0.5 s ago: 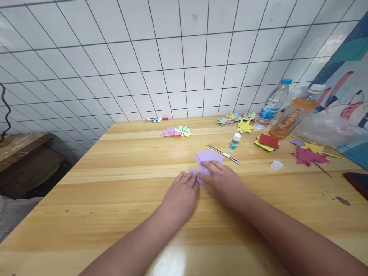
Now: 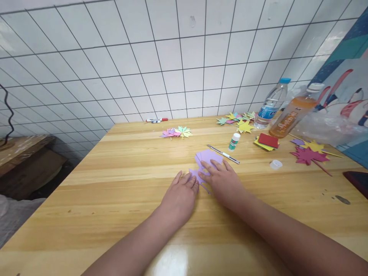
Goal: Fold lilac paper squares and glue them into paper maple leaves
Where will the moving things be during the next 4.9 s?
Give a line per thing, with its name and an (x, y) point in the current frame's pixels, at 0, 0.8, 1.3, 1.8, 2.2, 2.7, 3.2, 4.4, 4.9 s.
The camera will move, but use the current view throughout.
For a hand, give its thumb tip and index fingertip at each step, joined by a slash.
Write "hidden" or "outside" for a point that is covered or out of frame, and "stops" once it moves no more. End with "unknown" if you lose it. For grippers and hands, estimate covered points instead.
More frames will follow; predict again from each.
lilac paper maple leaf: (197, 176) (198, 176) (199, 177) (197, 184) (196, 168) (201, 158) (196, 156) (191, 165) (191, 165)
left hand: (194, 196)/(200, 186) (202, 204)/(201, 183) (203, 196)/(201, 187) (176, 164)/(183, 163) (177, 166)/(180, 161) (203, 182)/(204, 183) (201, 177)/(201, 184) (190, 167)/(193, 162) (191, 167)/(193, 164)
right hand: (209, 183)/(199, 176) (210, 188)/(199, 180) (205, 194)/(209, 191) (216, 188)/(213, 188) (202, 179)/(204, 182) (202, 175)/(204, 179) (200, 171)/(197, 175) (193, 180)/(192, 179) (193, 178)/(196, 183)

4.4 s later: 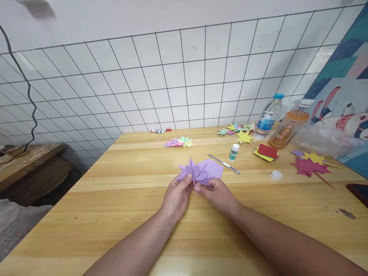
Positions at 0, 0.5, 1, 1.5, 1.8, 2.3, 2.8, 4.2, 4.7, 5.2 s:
lilac paper maple leaf: (193, 172) (193, 173) (187, 170) (196, 166) (195, 143) hidden hidden (191, 141) stops
lilac paper square: (213, 169) (213, 169) (213, 169) (213, 169) (213, 169) (213, 169) (213, 169) (207, 169) (190, 186) (195, 187)
left hand: (192, 175)/(195, 170) (193, 175)/(195, 172) (188, 172)/(181, 166) (167, 165)/(172, 163) (169, 162)/(171, 159) (176, 163)/(178, 164) (179, 166)/(181, 166) (182, 171)/(182, 173) (190, 177)/(196, 180) (195, 181)/(199, 188)
right hand: (195, 188)/(193, 188) (194, 186)/(198, 191) (192, 188)/(193, 191) (199, 181)/(199, 184) (198, 153)/(200, 156) unknown

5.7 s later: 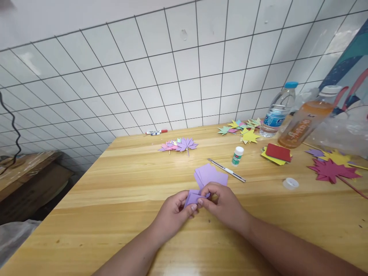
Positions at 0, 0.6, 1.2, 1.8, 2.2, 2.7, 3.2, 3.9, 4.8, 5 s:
lilac paper square: (194, 199) (197, 199) (197, 199) (197, 200) (197, 201) (197, 201) (199, 198) (195, 194) (199, 188) (205, 181)
left hand: (198, 204)/(200, 204) (197, 203)/(200, 209) (198, 204)/(200, 212) (198, 204)/(198, 216) (198, 205)/(197, 217) (199, 205)/(197, 217) (198, 205)/(197, 215) (193, 198)/(193, 208) (191, 195)/(192, 204) (186, 188)/(188, 196)
right hand: (201, 199)/(202, 202) (202, 198)/(202, 198) (201, 197)/(200, 196) (201, 197)/(201, 197) (200, 197)/(201, 197) (200, 197)/(201, 196) (198, 204)/(203, 206) (204, 189)/(203, 197) (204, 189)/(205, 196) (209, 181)/(209, 188)

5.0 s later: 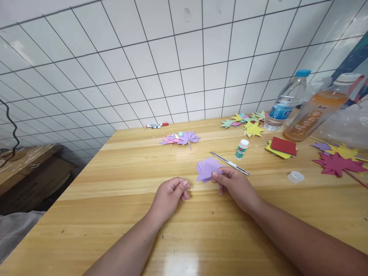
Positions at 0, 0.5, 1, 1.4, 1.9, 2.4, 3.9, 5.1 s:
lilac paper square: (207, 174) (201, 181) (201, 188) (201, 182) stops
left hand: (189, 181)/(191, 189) (192, 185)/(198, 185) (193, 187)/(200, 184) (197, 191)/(199, 180) (198, 191)/(198, 192) (201, 193)/(201, 195) (205, 203)/(204, 197) (203, 192)/(202, 197)
right hand: (212, 174)/(212, 180) (206, 183)/(204, 183) (213, 186)/(207, 186) (210, 191)/(203, 194) (203, 197)/(199, 197) (206, 186)/(206, 189) (207, 185)/(207, 187) (203, 191)/(202, 173)

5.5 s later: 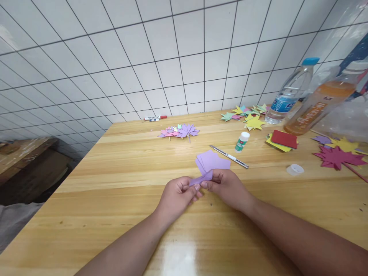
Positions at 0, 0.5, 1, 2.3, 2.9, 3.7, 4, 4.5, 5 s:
lilac paper square: (201, 179) (200, 179) (202, 178) (203, 175) (204, 173) (206, 188) stops
right hand: (201, 183)/(201, 185) (202, 179)/(199, 185) (202, 180)/(204, 182) (204, 176)/(207, 178) (206, 175)/(209, 178) (205, 184)/(202, 183) (208, 187)/(199, 188) (211, 186)/(200, 186) (211, 182)/(198, 180)

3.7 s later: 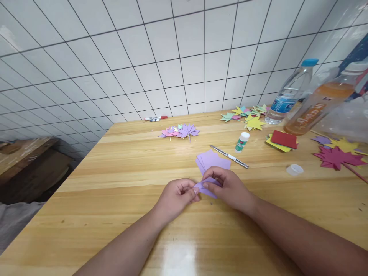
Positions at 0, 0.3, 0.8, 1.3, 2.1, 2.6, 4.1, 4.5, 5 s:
lilac paper square: (206, 188) (206, 189) (206, 188) (207, 188) (206, 188) (205, 187) (204, 179) (199, 178) (200, 190)
left hand: (202, 189)/(200, 195) (200, 187)/(199, 192) (199, 184)/(197, 193) (200, 185)/(198, 192) (198, 188)/(200, 192) (196, 186)/(194, 192) (191, 176)/(194, 183) (199, 185)/(194, 186) (198, 186)/(195, 189)

